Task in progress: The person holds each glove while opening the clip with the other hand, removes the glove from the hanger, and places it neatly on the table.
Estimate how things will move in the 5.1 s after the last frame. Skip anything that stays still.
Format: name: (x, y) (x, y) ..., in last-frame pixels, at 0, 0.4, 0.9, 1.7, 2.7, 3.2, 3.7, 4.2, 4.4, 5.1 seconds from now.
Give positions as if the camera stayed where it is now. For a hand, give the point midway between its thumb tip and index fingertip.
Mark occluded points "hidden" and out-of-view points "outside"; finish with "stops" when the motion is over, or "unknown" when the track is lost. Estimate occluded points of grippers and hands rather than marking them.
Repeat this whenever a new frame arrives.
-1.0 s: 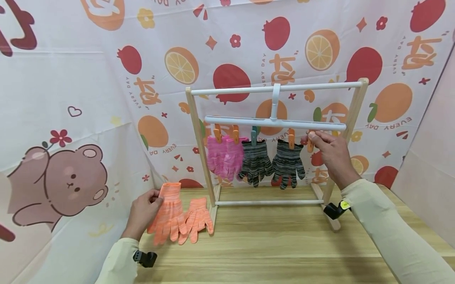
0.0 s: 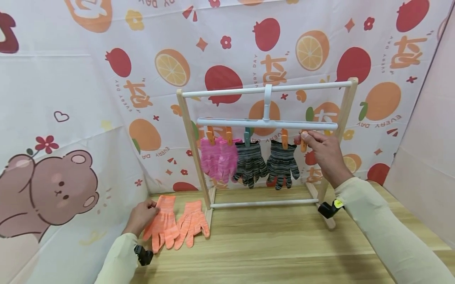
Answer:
left hand: (144, 210) (145, 212) (143, 216) (146, 211) (248, 164) (263, 149) (265, 147) (266, 151) stops
right hand: (290, 132) (290, 132) (288, 133) (288, 134) (288, 139) (284, 139) (284, 143) (285, 144) (282, 141) (268, 128)

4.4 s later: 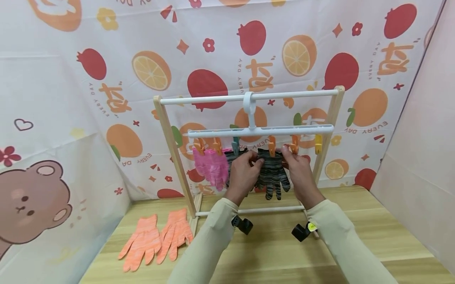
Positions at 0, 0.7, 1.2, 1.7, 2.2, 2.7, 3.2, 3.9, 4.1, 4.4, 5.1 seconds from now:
gray striped glove: (272, 174) (270, 171) (265, 171) (265, 172) (264, 171) (264, 173) (260, 177) (255, 183) (255, 184) (256, 187) (259, 190)
left hand: (251, 160) (249, 160) (246, 160) (245, 160) (243, 159) (243, 160) (239, 164) (234, 172) (235, 173) (235, 175) (238, 177)
right hand: (268, 149) (253, 136) (249, 140) stops

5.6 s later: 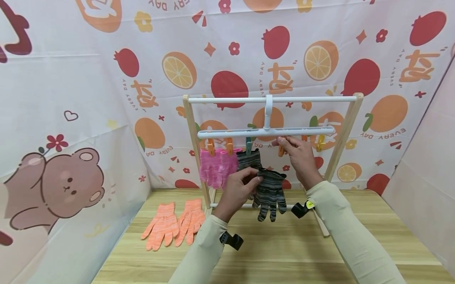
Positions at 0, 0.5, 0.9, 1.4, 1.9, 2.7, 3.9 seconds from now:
gray striped glove: (270, 193) (256, 197) (248, 201) (237, 204) (231, 206) (223, 211) (208, 227)
left hand: (251, 177) (236, 182) (228, 184) (217, 187) (212, 190) (203, 195) (189, 209)

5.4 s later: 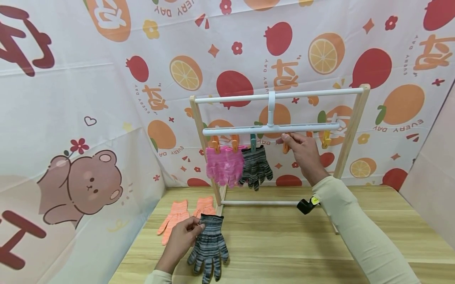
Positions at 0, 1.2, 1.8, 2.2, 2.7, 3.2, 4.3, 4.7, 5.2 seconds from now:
gray striped glove: (210, 246) (206, 261) stops
left hand: (192, 227) (190, 243) (188, 250) (185, 250) (200, 219) (231, 176) (243, 159) stops
right hand: (269, 136) (269, 135) (269, 135) (269, 135) (271, 134) (272, 137) (266, 145) (253, 141) (245, 138)

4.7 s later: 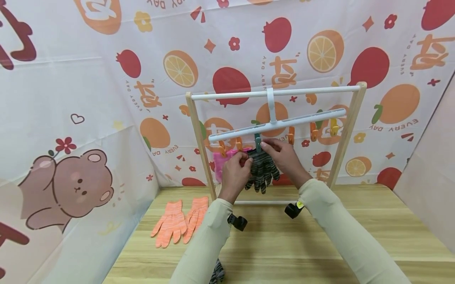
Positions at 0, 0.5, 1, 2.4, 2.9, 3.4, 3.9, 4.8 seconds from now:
gray striped glove: (262, 169) (259, 170) (258, 171) (244, 178) (236, 184) (228, 187) (224, 189) (208, 192)
left hand: (240, 159) (239, 159) (239, 160) (228, 168) (219, 171) (211, 174) (206, 177) (190, 179)
right hand: (250, 141) (242, 137) stops

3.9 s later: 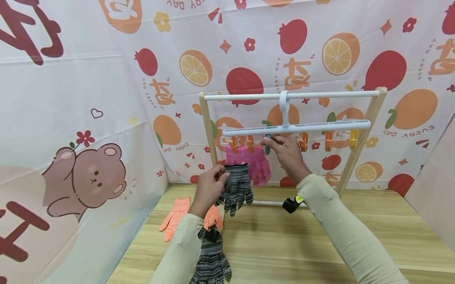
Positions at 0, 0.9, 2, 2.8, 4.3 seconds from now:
gray striped glove: (237, 187) (221, 189) (204, 204) (194, 223) (183, 247)
left hand: (217, 175) (201, 176) (183, 191) (175, 208) (166, 230)

